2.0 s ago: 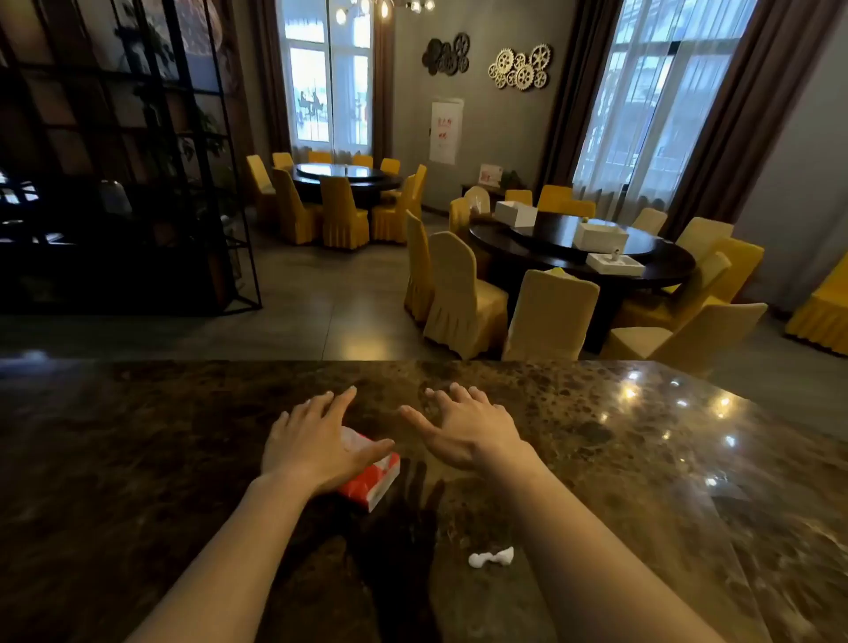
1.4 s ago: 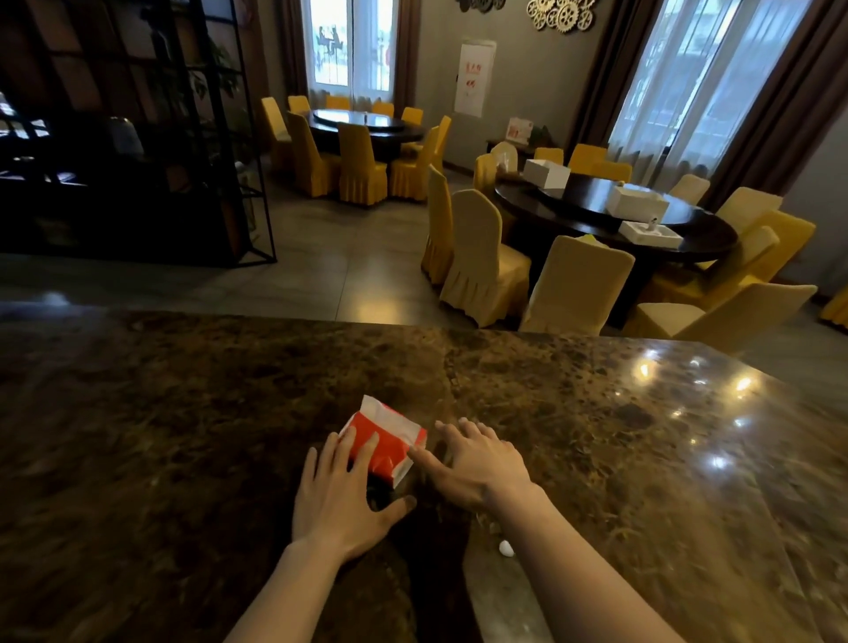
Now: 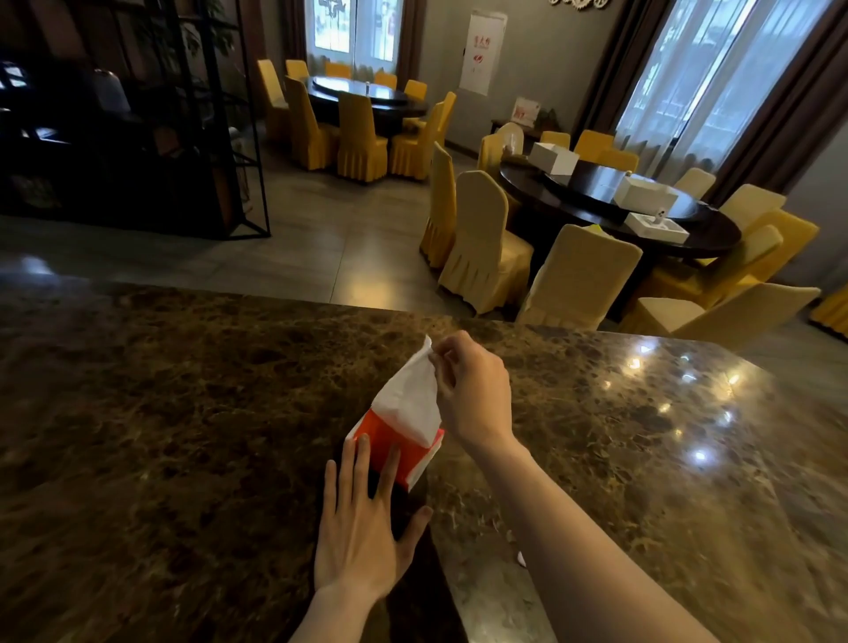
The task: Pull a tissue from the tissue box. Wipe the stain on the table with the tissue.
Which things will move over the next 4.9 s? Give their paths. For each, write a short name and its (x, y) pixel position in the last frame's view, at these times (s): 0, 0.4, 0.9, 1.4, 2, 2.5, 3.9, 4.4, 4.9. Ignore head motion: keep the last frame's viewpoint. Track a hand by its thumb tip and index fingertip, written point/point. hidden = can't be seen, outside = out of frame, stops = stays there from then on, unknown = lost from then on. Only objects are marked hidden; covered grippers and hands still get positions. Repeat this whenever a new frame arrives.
white paper tissue: (411, 394) (470, 356) (569, 436) (651, 487) (554, 562) (545, 574) (606, 577) (591, 577) (537, 589)
left hand: (429, 508)/(386, 451) (430, 509)/(387, 443) (464, 527)/(425, 452) (495, 601)/(453, 510) (491, 594)/(450, 512) (483, 594)/(449, 511) (491, 594)/(449, 510) (490, 595)/(450, 511) (477, 583)/(450, 510)
right hand: (436, 352)/(436, 349) (507, 319)/(512, 330) (592, 402)/(593, 405) (659, 461)/(648, 453) (548, 551)/(538, 523) (526, 599)/(523, 538) (605, 539)/(611, 541) (583, 598)/(573, 551) (532, 613)/(512, 565)

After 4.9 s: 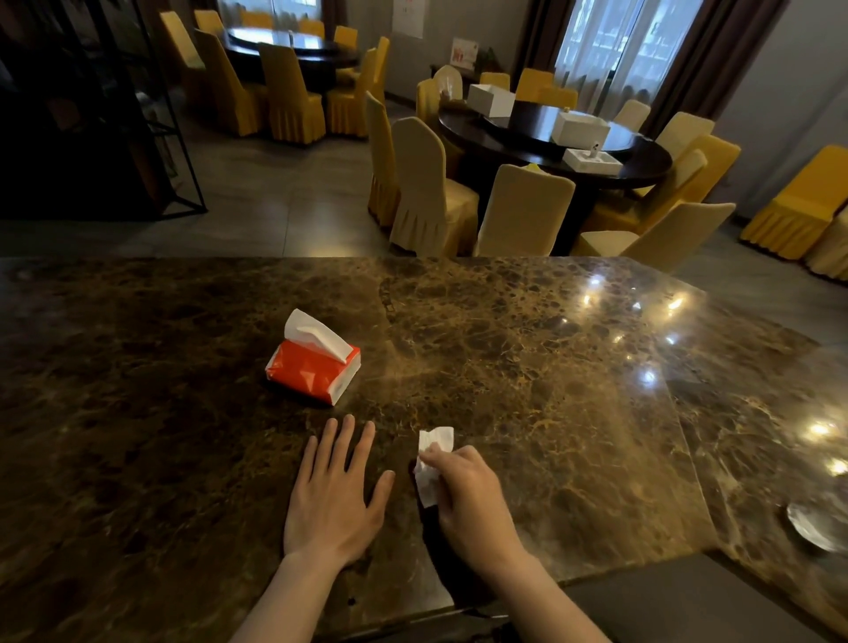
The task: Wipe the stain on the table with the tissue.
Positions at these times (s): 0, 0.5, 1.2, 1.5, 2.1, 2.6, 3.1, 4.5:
white paper tissue: (432, 460) (503, 429) (477, 439) (399, 459) (447, 441) (492, 436) (514, 437) (463, 449)
right hand: (439, 486)/(419, 451) (509, 471)/(492, 445) (479, 469)/(463, 461) (418, 481)/(400, 467) (452, 473)/(440, 472) (500, 474)/(482, 461) (524, 470)/(507, 456) (464, 485)/(447, 471)

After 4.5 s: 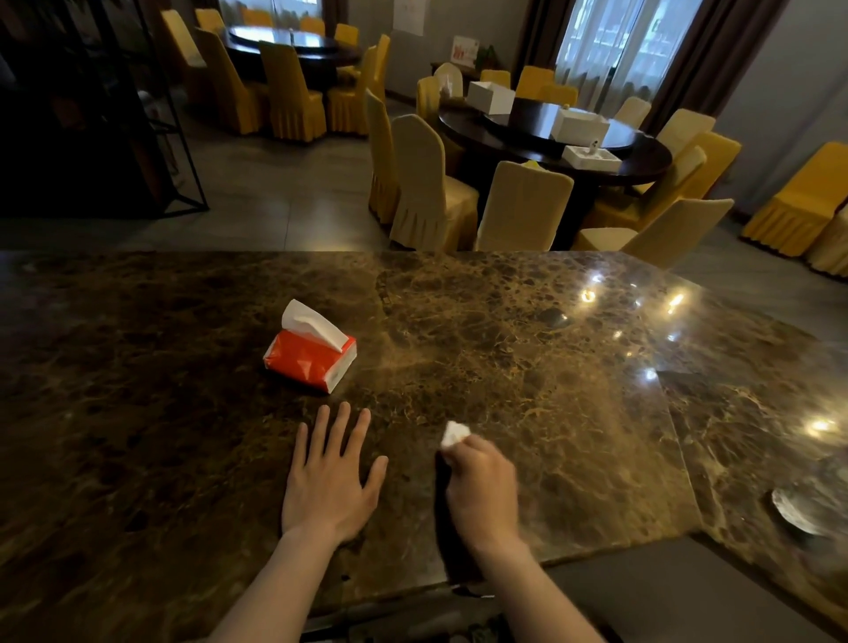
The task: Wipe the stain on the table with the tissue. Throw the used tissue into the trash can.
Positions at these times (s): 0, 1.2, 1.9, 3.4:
white paper tissue: (454, 435) (491, 448) (461, 451) outside
left hand: (380, 454)/(362, 406) (380, 454)/(362, 406) (382, 455)/(362, 406) (282, 519)/(253, 455)
right hand: (455, 469)/(438, 455) (502, 451)/(493, 439) (467, 467)/(454, 459) outside

